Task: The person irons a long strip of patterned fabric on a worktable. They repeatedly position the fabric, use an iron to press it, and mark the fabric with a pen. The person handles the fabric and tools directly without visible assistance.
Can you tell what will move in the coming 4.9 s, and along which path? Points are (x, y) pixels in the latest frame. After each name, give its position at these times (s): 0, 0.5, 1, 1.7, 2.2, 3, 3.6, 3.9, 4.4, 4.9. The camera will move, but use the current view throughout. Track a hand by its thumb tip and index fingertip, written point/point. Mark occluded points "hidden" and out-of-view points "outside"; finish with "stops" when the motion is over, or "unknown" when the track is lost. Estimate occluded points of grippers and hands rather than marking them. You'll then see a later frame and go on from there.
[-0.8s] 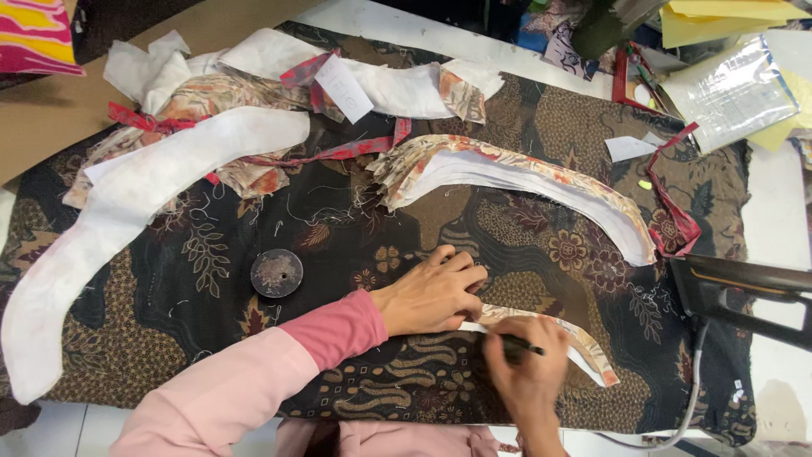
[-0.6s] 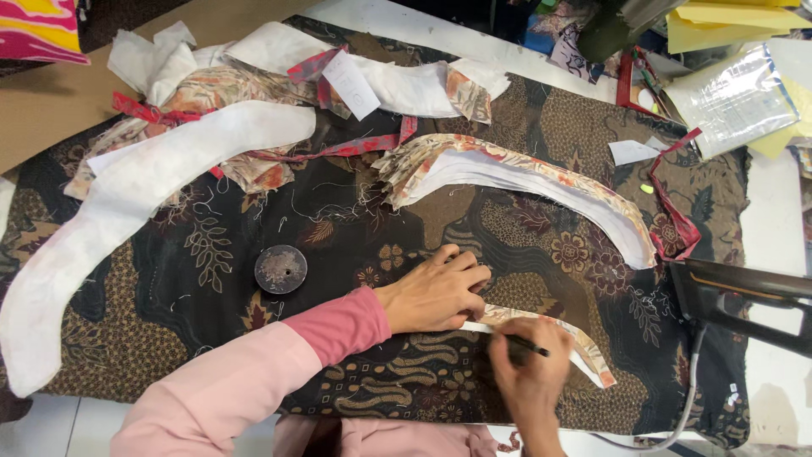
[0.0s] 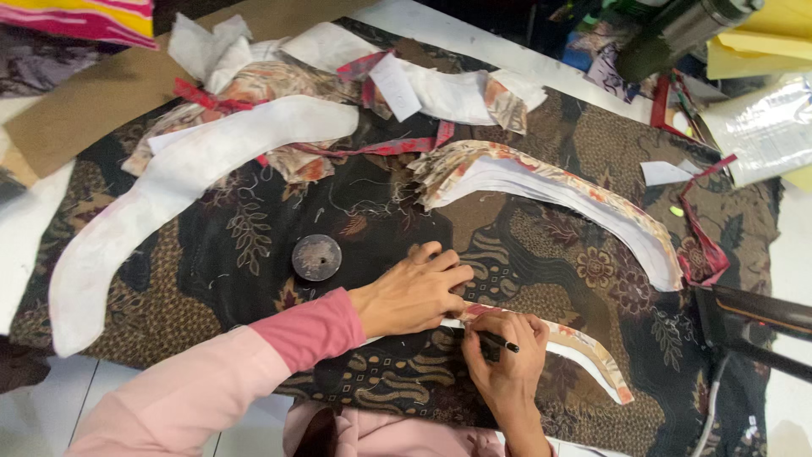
black pen: (496, 339) (487, 334) (497, 334) (443, 330) (438, 330) (399, 353) (412, 348) (414, 349) (399, 357) (394, 357)
left hand: (441, 319)/(459, 315) (442, 314)/(456, 311) (406, 314)/(417, 309) (388, 310)/(417, 306) (377, 314)/(405, 308) (366, 321)/(377, 317) (363, 326)/(381, 317) (365, 322)/(391, 313) (346, 345)/(357, 332) (347, 335)/(363, 331)
right hand: (472, 330)/(482, 327) (460, 329)/(465, 321) (467, 325)/(476, 318) (417, 324)/(422, 318) (409, 324)/(413, 318) (375, 348)/(376, 342) (383, 339)/(384, 334) (383, 341)/(386, 337) (375, 354)/(376, 348) (367, 352)/(369, 349)

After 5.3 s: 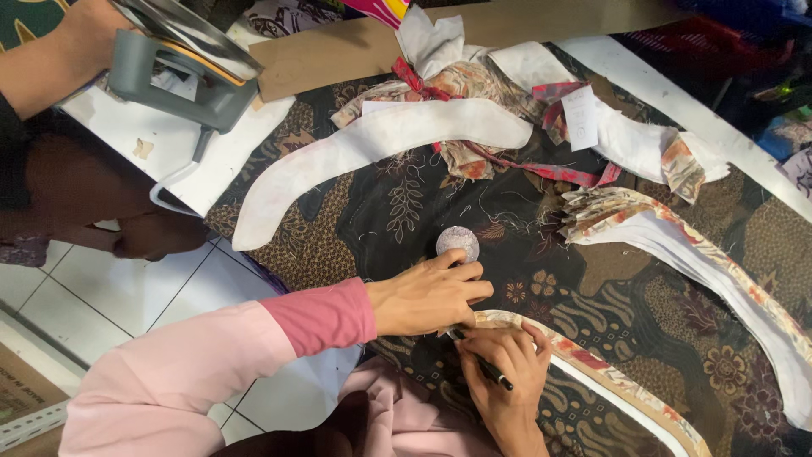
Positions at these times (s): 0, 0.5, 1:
black pen: (487, 366) (551, 352) (556, 355)
left hand: (450, 323)/(466, 327) (453, 321)/(488, 316) (429, 332)/(450, 324)
right hand: (466, 351)/(472, 345) (522, 335)/(533, 332) (528, 338)/(540, 337)

